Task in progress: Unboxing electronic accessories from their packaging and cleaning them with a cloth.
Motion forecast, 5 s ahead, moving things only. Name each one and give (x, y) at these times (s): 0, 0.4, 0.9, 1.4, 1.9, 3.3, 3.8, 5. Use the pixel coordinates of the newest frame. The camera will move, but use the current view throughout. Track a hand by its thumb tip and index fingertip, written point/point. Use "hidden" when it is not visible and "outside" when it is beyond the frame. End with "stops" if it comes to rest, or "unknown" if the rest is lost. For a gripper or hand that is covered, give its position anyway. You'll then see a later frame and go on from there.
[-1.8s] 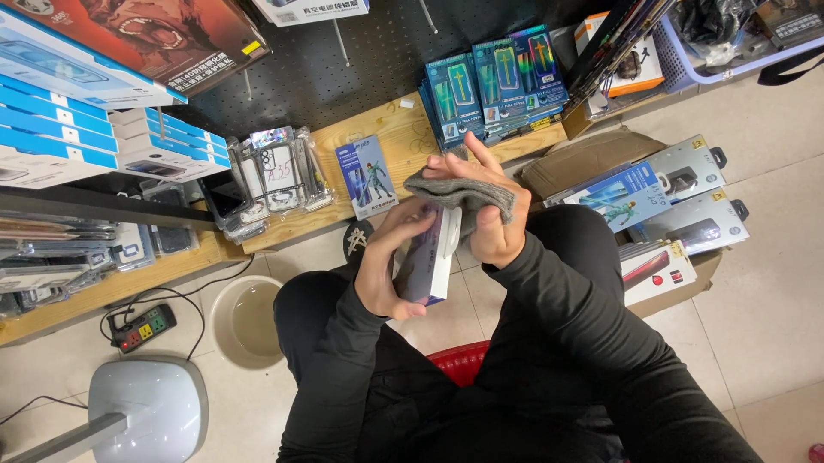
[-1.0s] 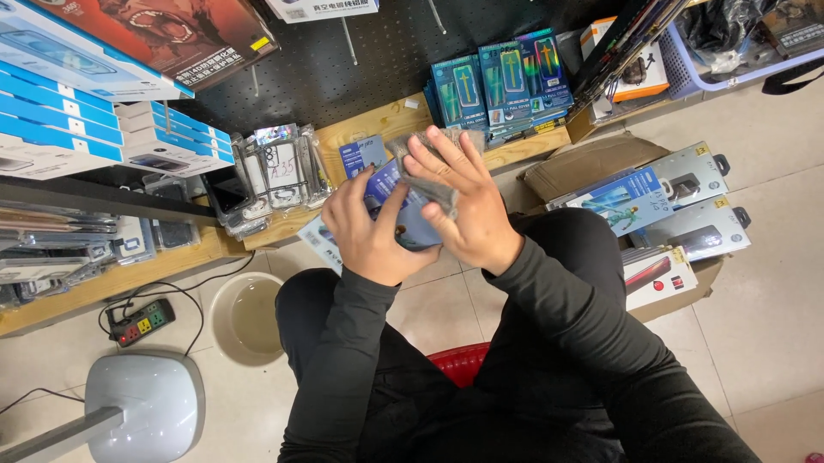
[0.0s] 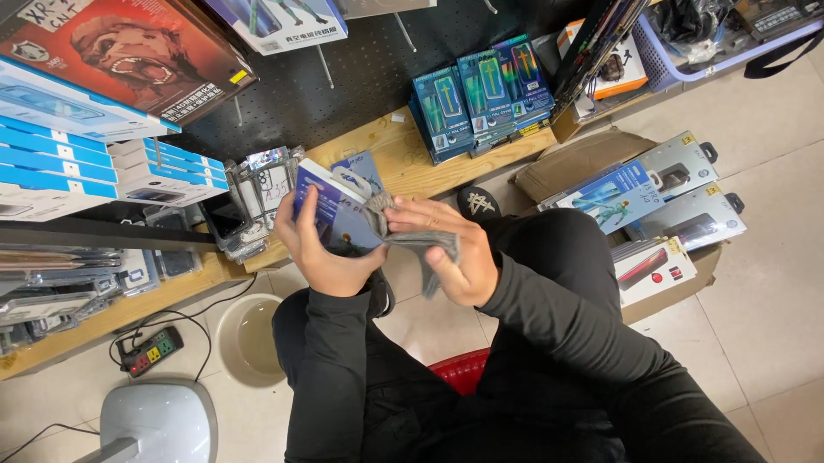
gray cleaning cloth: (415, 242) (417, 216) (436, 218) (429, 198) (435, 204) (431, 171) (454, 219) (592, 257)
blue screen protector box with green figure: (337, 212) (359, 214) (375, 215) (387, 208) (374, 204) (425, 224) (385, 215) (637, 213)
left hand: (387, 228)/(308, 189) (416, 224)/(334, 189) (419, 229)/(352, 191) (419, 233)/(368, 182) (408, 233)/(350, 183) (448, 257)/(410, 195) (431, 239)/(373, 188) unknown
right hand: (431, 249)/(393, 228) (406, 233)/(403, 189) (422, 188)/(427, 228) (438, 155)/(408, 168) (447, 168)/(447, 178) (466, 163)/(413, 148) (452, 188)/(426, 198) (632, 233)/(610, 227)

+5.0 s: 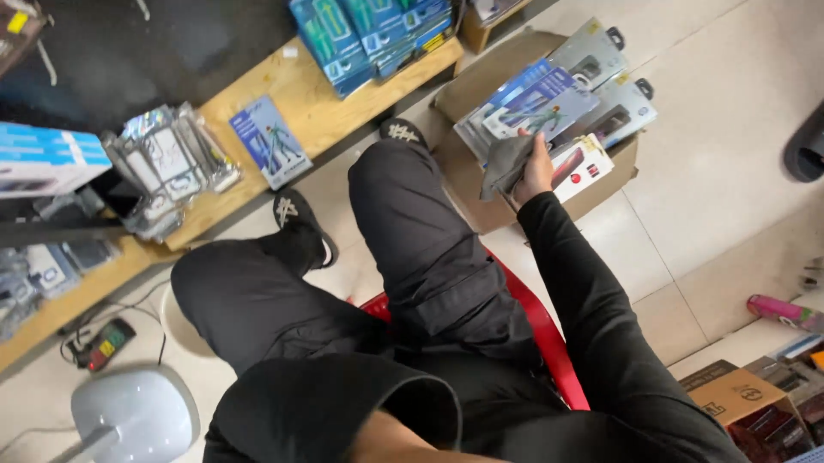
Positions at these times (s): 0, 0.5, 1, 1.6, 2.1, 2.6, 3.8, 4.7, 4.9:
gray cleaning cloth: (505, 165) (492, 160) (497, 172) (308, 42) (296, 76) (316, 64) (164, 139) (187, 147) (190, 65)
blue screen protector box with green figure: (543, 111) (526, 105) (524, 108) (510, 102) stops
blue screen protector box with green figure: (270, 141) (270, 141) (270, 141) (270, 141) (271, 145) (273, 135) (273, 169) (272, 180) (298, 194)
right hand: (538, 133)/(519, 131) (513, 121)/(506, 135) (516, 128)/(510, 144) outside (309, 29)/(310, 43) (321, 23)/(326, 26) (174, 215)/(126, 139) (196, 203)/(149, 151) (206, 93)/(177, 35)

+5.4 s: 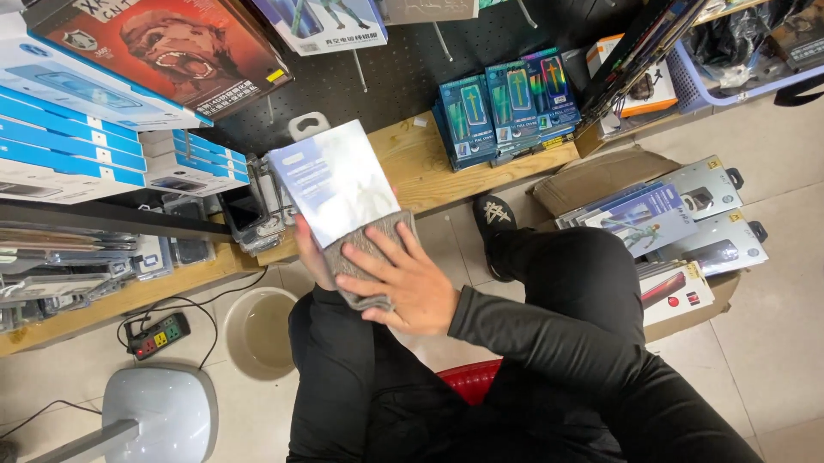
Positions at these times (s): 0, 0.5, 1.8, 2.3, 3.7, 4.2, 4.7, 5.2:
gray cleaning cloth: (367, 261) (437, 149) (449, 143) (371, 257) (448, 165) (392, 287) (445, 172) (434, 217)
blue screen protector box with green figure: (337, 199) (431, 258) (427, 262) (316, 211) (426, 259) (360, 207) (420, 246) (354, 204)
left hand: (295, 206)/(354, 171) (400, 242)/(433, 218) (391, 250)/(430, 220) (274, 210)/(305, 180) (386, 221)/(386, 191) (332, 213)/(328, 194) (375, 219)/(368, 191) (311, 210)/(295, 190)
right hand: (364, 319)/(334, 277) (441, 174)/(430, 122) (452, 142)/(437, 118) (374, 303)/(352, 251) (481, 210)/(436, 163) (432, 334)/(379, 284) (476, 198)/(436, 160) (456, 195)/(421, 182)

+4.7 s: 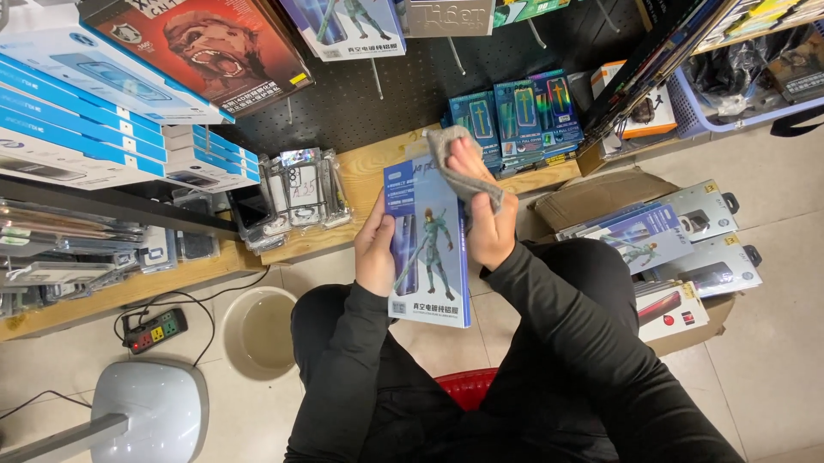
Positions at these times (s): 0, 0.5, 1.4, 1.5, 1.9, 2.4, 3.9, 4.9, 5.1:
gray cleaning cloth: (458, 170) (445, 213) (473, 156) (471, 156) (374, 268) (429, 190) (407, 243) (374, 312) (394, 270)
blue screen protector box with green figure: (427, 244) (366, 201) (429, 234) (430, 237) (362, 199) (438, 273) (386, 212) (361, 210) (397, 228)
left hand: (385, 216)/(380, 189) (325, 204)/(310, 184) (384, 223)/(389, 195) (382, 228)/(402, 209) (309, 204)/(362, 176) (409, 248)/(436, 231) (371, 200)/(379, 187) (350, 209)/(341, 182) (375, 216)/(388, 193)
right hand: (488, 195)/(450, 158) (468, 192)/(434, 180) (494, 175)/(485, 153) (486, 166)/(482, 149) (376, 325)/(344, 280) (426, 229)/(422, 167) (436, 281)/(387, 225) (403, 361)/(364, 319) (423, 309)/(384, 279)

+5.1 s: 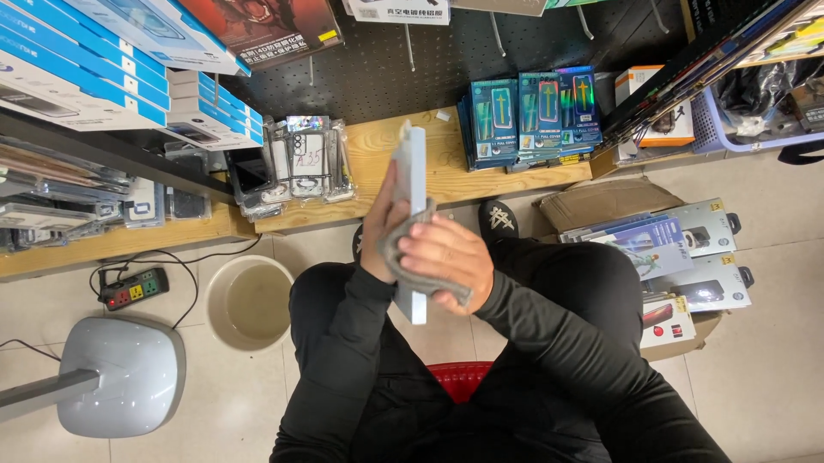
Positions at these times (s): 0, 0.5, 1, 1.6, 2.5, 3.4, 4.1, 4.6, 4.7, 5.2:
gray cleaning cloth: (415, 257) (490, 166) (477, 194) (417, 231) (444, 185) (443, 207) (406, 228) (487, 140) (492, 154) (395, 232)
blue screen protector box with green figure: (412, 212) (455, 256) (377, 210) (346, 205) (362, 201) (364, 196) (400, 192) (440, 246) (417, 228) (359, 203)
left hand: (392, 197)/(406, 174) (458, 231)/(451, 177) (340, 193)/(372, 153) (295, 209)/(320, 193) (302, 203)/(324, 200) (313, 193)/(329, 160) (359, 202)/(410, 171) (407, 218)/(438, 196) (377, 199)/(418, 170) (326, 199)/(360, 150)
right hand: (442, 302)/(402, 266) (508, 179)/(481, 141) (494, 195)/(470, 170) (426, 250)/(412, 205) (438, 195)/(447, 159) (462, 178)/(448, 185) (385, 288)/(370, 240) (500, 160)/(485, 114) (504, 161)/(483, 122) (386, 270)/(377, 218)

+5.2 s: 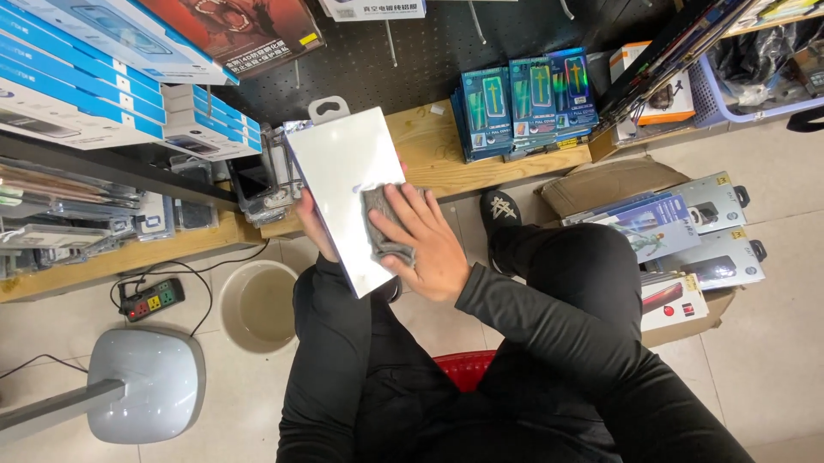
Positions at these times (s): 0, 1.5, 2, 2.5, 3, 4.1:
gray cleaning cloth: (389, 225) (461, 177) (456, 185) (464, 191) (477, 197) (447, 185)
blue screen protector box with green figure: (352, 199) (435, 248) (422, 209) (442, 240) (447, 242) (416, 197)
left hand: (318, 196)/(350, 148) (419, 261)/(443, 213) (441, 277)/(412, 170) (455, 293)/(438, 196) (460, 301)/(445, 201) (436, 228)/(402, 159)
right hand: (382, 263)/(370, 213) (458, 211)/(457, 147) (481, 170)/(456, 152) (528, 201)/(456, 154) (528, 210)/(461, 159) (453, 194)/(433, 145)

